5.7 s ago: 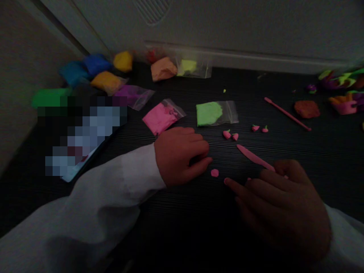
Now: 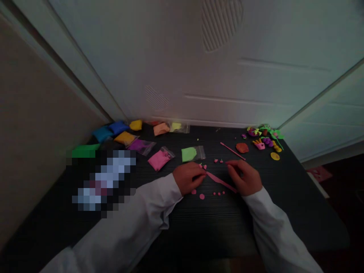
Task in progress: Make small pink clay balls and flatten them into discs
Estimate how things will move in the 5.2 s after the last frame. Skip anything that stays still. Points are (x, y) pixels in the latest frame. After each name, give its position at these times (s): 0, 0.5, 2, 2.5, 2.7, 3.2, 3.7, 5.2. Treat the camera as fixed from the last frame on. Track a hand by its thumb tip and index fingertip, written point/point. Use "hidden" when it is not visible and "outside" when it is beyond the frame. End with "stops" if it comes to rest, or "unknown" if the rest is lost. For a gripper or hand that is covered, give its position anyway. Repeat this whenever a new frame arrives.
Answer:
small pink clay piece: (214, 193) (214, 193) (214, 193) (214, 193) (214, 193) (214, 193) (202, 185) (202, 186)
left hand: (205, 176)/(206, 175) (208, 183)/(211, 183) (158, 169)/(150, 155) (153, 167)/(139, 153) (159, 169)/(147, 153) (190, 187)/(193, 183) (196, 182)/(197, 184) (196, 183)/(198, 185)
right hand: (229, 169)/(227, 164) (224, 172)/(226, 172) (254, 154)/(252, 152) (254, 155)/(252, 153) (253, 156)/(252, 153) (235, 167)/(235, 162) (210, 198)/(203, 186) (210, 198)/(204, 187)

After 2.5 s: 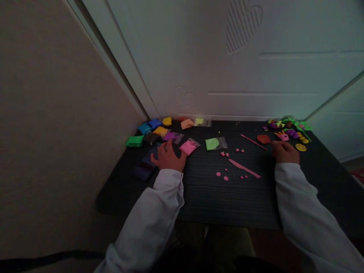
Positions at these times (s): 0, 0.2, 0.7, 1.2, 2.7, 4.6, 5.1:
left hand: (184, 151)/(173, 140) (188, 152)/(179, 139) (215, 167)/(217, 165) (220, 164)/(220, 166) stops
right hand: (275, 142)/(273, 141) (274, 143)/(272, 142) (255, 152)/(256, 148) (232, 178)/(226, 168) (233, 178)/(227, 169) unknown

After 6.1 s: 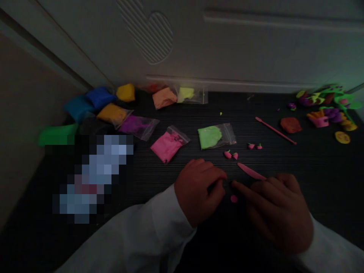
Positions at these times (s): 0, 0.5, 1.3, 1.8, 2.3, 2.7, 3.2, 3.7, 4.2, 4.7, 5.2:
left hand: (222, 183)/(227, 182) (223, 182)/(227, 183) (224, 185)/(232, 178) (226, 188)/(233, 179) (228, 190)/(235, 178) (228, 193)/(236, 179) (229, 194)/(235, 180) (230, 194)/(238, 179) (234, 195)/(237, 178) (232, 191)/(236, 178) (231, 192)/(236, 178)
right hand: (250, 203)/(237, 186) (247, 204)/(236, 185) (246, 200)/(234, 181) (247, 199)/(237, 182) (247, 198)/(236, 181) (245, 197)/(236, 182) (245, 196)/(236, 179) (255, 191)/(247, 175) (275, 184)/(269, 170) stops

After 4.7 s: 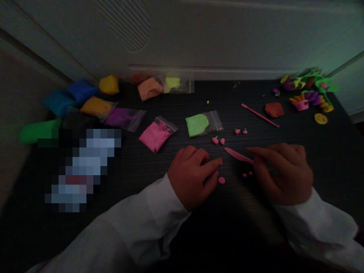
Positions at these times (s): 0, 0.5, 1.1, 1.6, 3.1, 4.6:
left hand: (218, 172)/(222, 161) (217, 173)/(221, 161) (218, 176)/(222, 161) (219, 180)/(222, 162) (218, 179)/(223, 163) (217, 176)/(221, 161)

